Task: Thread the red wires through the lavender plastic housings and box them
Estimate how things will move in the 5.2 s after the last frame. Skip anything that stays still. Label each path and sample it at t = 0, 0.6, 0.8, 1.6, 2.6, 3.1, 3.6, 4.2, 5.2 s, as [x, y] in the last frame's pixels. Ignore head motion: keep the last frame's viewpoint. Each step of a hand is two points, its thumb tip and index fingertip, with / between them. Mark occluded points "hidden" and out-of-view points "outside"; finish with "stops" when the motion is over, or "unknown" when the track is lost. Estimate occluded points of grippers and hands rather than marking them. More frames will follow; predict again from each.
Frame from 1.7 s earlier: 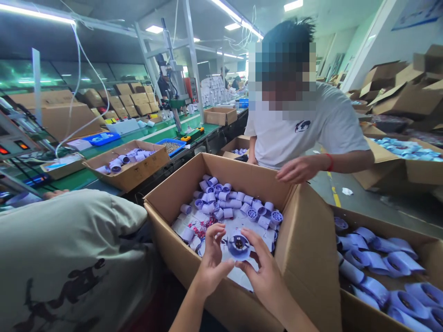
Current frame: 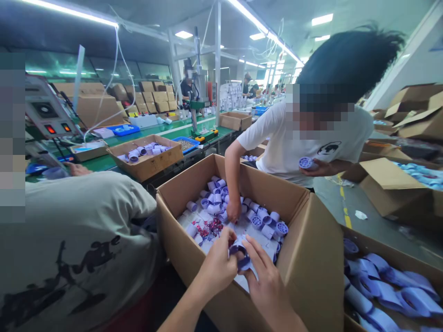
lavender plastic housing: [239, 254] [249, 252] [259, 253] [359, 257] hidden hidden hidden hidden hidden
lavender plastic housing: hidden hidden hidden [264, 212] [206, 200] [214, 200] [215, 203] [230, 227] [239, 250]
small round component with red wires: hidden hidden hidden hidden hidden hidden hidden [248, 216] [287, 259]
left hand: [237, 254]/[238, 244] [250, 251]/[249, 238] [261, 253]/[259, 240] [267, 223]/[274, 218] [210, 199]/[205, 202] [218, 203]/[214, 203] [221, 202]/[217, 202] [234, 230]/[245, 203] [234, 247]/[250, 223]
right hand: [251, 263]/[242, 241] [254, 262]/[253, 246] [264, 266]/[261, 247] [353, 260]/[370, 254] [204, 244]/[204, 242] [210, 252]/[213, 248] unknown

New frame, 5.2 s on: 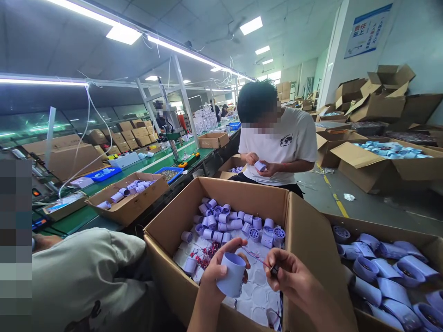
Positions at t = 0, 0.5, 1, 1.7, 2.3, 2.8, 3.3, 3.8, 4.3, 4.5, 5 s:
lavender plastic housing: [231, 274] [225, 270] [232, 270] [232, 262] [237, 264] [246, 272] [248, 274] [253, 272] [253, 267] stops
small round component with red wires: [274, 269] [298, 291] [282, 282] [261, 271] [257, 269] [249, 273] [251, 271] [253, 270] [250, 264] [251, 266] hidden
left hand: [226, 273]/[238, 242] [237, 283]/[220, 248] [238, 272]/[232, 249] [238, 263]/[227, 244] [243, 265]/[232, 245] [245, 270]/[241, 252] [246, 279]/[247, 256] [249, 277]/[249, 254] [260, 287]/[247, 246] [248, 288]/[243, 243] [254, 277]/[240, 245]
right hand: [280, 273]/[269, 267] [306, 289]/[295, 279] unknown

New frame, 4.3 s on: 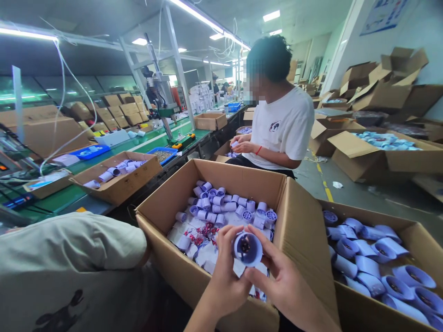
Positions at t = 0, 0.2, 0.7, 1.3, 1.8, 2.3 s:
lavender plastic housing: [248, 249] [248, 252] [245, 251] [245, 243] [245, 238] [250, 242]
left hand: [254, 267]/[242, 229] [243, 271]/[239, 226] [249, 259]/[235, 228] [242, 250]/[239, 228] [242, 245]/[236, 229] [252, 249]/[245, 229]
right hand: [246, 265]/[246, 228] [243, 262]/[246, 234] [254, 257]/[245, 241] [253, 249]/[241, 235] [248, 247]/[243, 230] [250, 251]/[247, 230]

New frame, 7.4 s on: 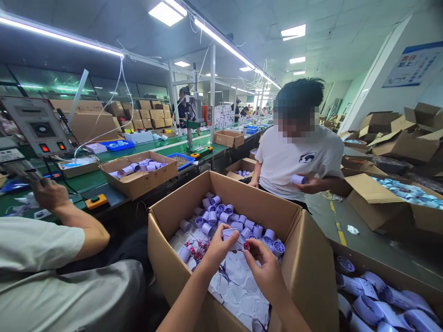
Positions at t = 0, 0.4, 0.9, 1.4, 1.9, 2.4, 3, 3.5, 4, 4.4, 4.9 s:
lavender plastic housing: [230, 237] [230, 238] [227, 241] [230, 247] [229, 235] [230, 239] [243, 260] [245, 257] [243, 258] [259, 272] [263, 279]
small round component with red wires: [247, 245] [250, 250] [253, 254] [260, 260] [268, 262] [280, 278] hidden hidden [272, 296] [260, 276] [262, 279]
left hand: [241, 231]/[232, 233] [242, 232]/[231, 235] [234, 228]/[228, 233] [234, 237]/[230, 240] [224, 226]/[230, 232] [227, 242]/[230, 228] [254, 272]/[246, 246] [245, 262]/[244, 244] [244, 260]/[242, 244] [255, 270]/[255, 262] [263, 277]/[260, 266]
right hand: [244, 248]/[244, 244] [243, 251]/[246, 248] [246, 255]/[247, 252] [253, 265]/[255, 260] [264, 265]/[265, 260] [269, 276]/[270, 272] unknown

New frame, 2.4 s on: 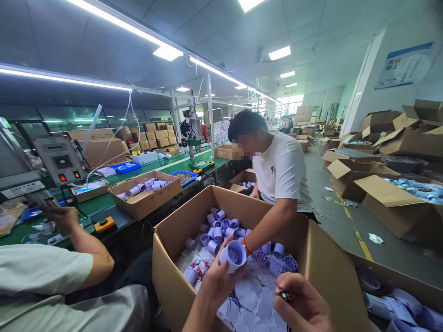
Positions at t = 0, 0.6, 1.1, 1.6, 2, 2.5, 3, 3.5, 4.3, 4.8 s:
lavender plastic housing: [234, 255] [247, 278] [250, 275] [247, 276] [263, 290] [267, 297] [267, 296] [268, 299] [253, 281] [253, 281]
small round component with red wires: [284, 295] hidden hidden [279, 317] [264, 294] [266, 297] [266, 296] hidden hidden hidden
left hand: [230, 258]/[234, 244] [260, 291]/[250, 262] [250, 280]/[247, 260] [250, 278]/[245, 260] [261, 288]/[258, 279] [268, 295]/[262, 283] [274, 297]/[263, 284] [268, 295]/[266, 285] [252, 278]/[252, 272] [247, 277]/[254, 271]

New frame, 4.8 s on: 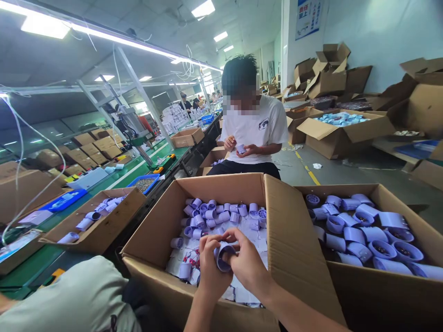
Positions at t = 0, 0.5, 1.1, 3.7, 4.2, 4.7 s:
lavender plastic housing: [226, 256] [223, 250] [233, 272] hidden hidden hidden
small round component with red wires: hidden [223, 250] [231, 268] hidden hidden hidden
lavender plastic housing: hidden hidden hidden hidden [209, 227] [200, 218]
left hand: [221, 255]/[222, 248] [236, 259]/[217, 240] [222, 279]/[225, 248] unknown
right hand: [229, 258]/[220, 241] [231, 271]/[221, 236] [238, 282]/[227, 250] unknown

